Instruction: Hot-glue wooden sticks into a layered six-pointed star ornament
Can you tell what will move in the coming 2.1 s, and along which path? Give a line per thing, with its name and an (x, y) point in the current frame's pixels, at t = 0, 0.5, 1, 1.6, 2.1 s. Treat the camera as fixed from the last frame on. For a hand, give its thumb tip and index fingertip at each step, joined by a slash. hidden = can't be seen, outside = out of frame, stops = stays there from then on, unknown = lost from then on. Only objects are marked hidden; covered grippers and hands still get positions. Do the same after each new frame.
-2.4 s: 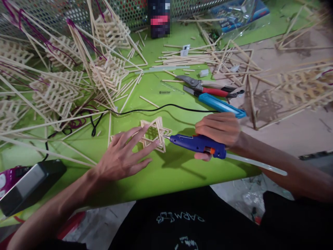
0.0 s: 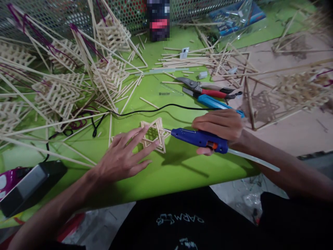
left hand: (147, 158)/(158, 143) (146, 153)/(142, 124) (146, 152)/(135, 120) (144, 150)/(132, 119) (148, 156)/(140, 124)

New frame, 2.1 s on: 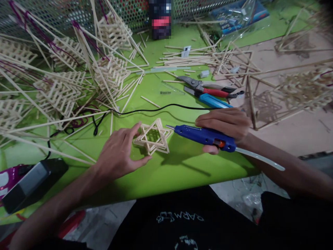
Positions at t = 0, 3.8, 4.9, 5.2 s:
blue hot glue gun: (204, 136) (208, 135) (198, 124) (197, 124)
left hand: (149, 155)/(142, 122) (143, 149)/(137, 121) stops
right hand: (198, 149)/(198, 128) (202, 145)/(200, 130) (194, 121)/(207, 130) (192, 123)/(208, 130)

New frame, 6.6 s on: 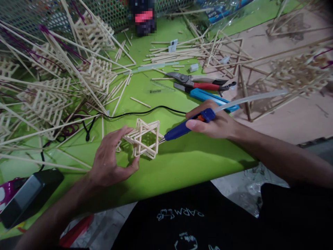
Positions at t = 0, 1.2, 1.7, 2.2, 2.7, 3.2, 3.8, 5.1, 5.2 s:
blue hot glue gun: (187, 126) (197, 123) (196, 122) (195, 122) (195, 122) (194, 122) (198, 117) (196, 142) (196, 142)
layered wooden stick star: (144, 138) (145, 138) (151, 144) (151, 144) (150, 144) (149, 142) (150, 143) (147, 145) (147, 144)
left hand: (136, 153)/(127, 127) (137, 153)/(126, 123) (140, 158)/(129, 123) (147, 164)/(132, 125) (146, 162)/(133, 125) (143, 157)/(126, 123) (140, 156)/(123, 120) (147, 163)/(125, 126) (147, 162)/(125, 127)
right hand: (182, 127)/(199, 129) (198, 125)/(197, 129) (198, 123)/(197, 128) (196, 124)/(195, 128) (196, 124)/(194, 128) (194, 123)/(193, 126) (202, 117)/(193, 124) (191, 159)/(190, 134) (192, 159)/(192, 133)

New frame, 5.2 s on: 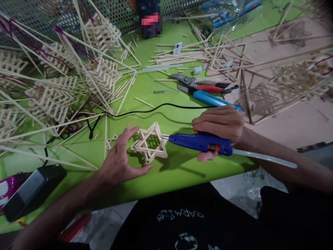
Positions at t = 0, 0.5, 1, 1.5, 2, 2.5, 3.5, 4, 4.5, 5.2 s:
blue hot glue gun: (200, 142) (194, 143) (192, 150) (191, 151) (191, 151) (193, 144) (196, 128) (193, 129) (193, 129) (194, 132)
left hand: (149, 161)/(131, 125) (150, 160)/(134, 126) (151, 160)/(135, 127) (150, 160)/(136, 127) (150, 160)/(137, 127) (149, 159)/(137, 127) (147, 158)/(133, 134) (146, 158)/(133, 133) (146, 157)/(134, 130) (146, 157)/(134, 130)
right hand: (195, 158)/(195, 133) (191, 153)/(195, 136) (189, 156)/(198, 140) (189, 162)/(201, 142) (190, 163)/(201, 142) unknown

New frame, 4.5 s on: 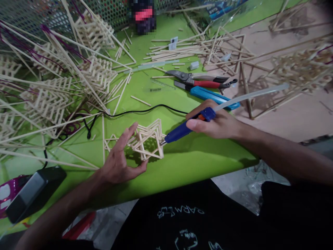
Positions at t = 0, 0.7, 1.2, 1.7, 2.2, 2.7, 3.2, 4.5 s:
blue hot glue gun: (189, 126) (190, 129) (198, 130) (201, 128) (200, 125) (198, 126) (198, 125) (189, 118)
layered wooden stick star: (148, 140) (149, 140) (149, 139) (152, 142) (153, 146) (153, 145) (155, 145) (153, 143)
left hand: (144, 156)/(129, 130) (144, 156)/(129, 130) (144, 156)/(130, 127) (146, 157)/(135, 127) (143, 159)/(132, 128) (147, 163)/(133, 130) (143, 155)/(127, 125) (147, 165)/(122, 123)
right hand: (183, 127)/(201, 129) (184, 132)/(203, 131) (192, 141)/(201, 132) (198, 139)/(190, 130) (202, 134)/(189, 126) (200, 134)/(188, 127) (199, 134)/(188, 127) (187, 131)/(185, 119)

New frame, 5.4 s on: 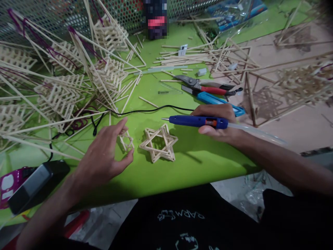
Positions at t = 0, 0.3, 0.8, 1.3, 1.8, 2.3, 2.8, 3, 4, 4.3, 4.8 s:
small wooden stick star: (126, 142) (127, 141) (133, 139) (132, 139) (133, 139) (131, 139) (129, 139) (128, 136) (159, 151) (159, 150) (160, 147)
left hand: (131, 148)/(127, 116) (133, 147)/(126, 116) (135, 149)/(130, 118) (135, 147)/(130, 120) (140, 153)/(138, 122) (148, 158)/(144, 125) (133, 146)/(128, 116) (134, 146)/(123, 111) (160, 162)/(161, 146) (156, 161)/(148, 157) (158, 160)/(154, 155)
right hand: (197, 133)/(192, 123) (197, 133)/(193, 123) (196, 130)/(192, 122) (197, 129)/(192, 123) (197, 128)/(192, 122) (196, 128)/(193, 122) (196, 128)/(192, 122) (197, 128)/(193, 122) (197, 126)/(195, 120) (196, 126)/(195, 121) (194, 126)/(195, 121)

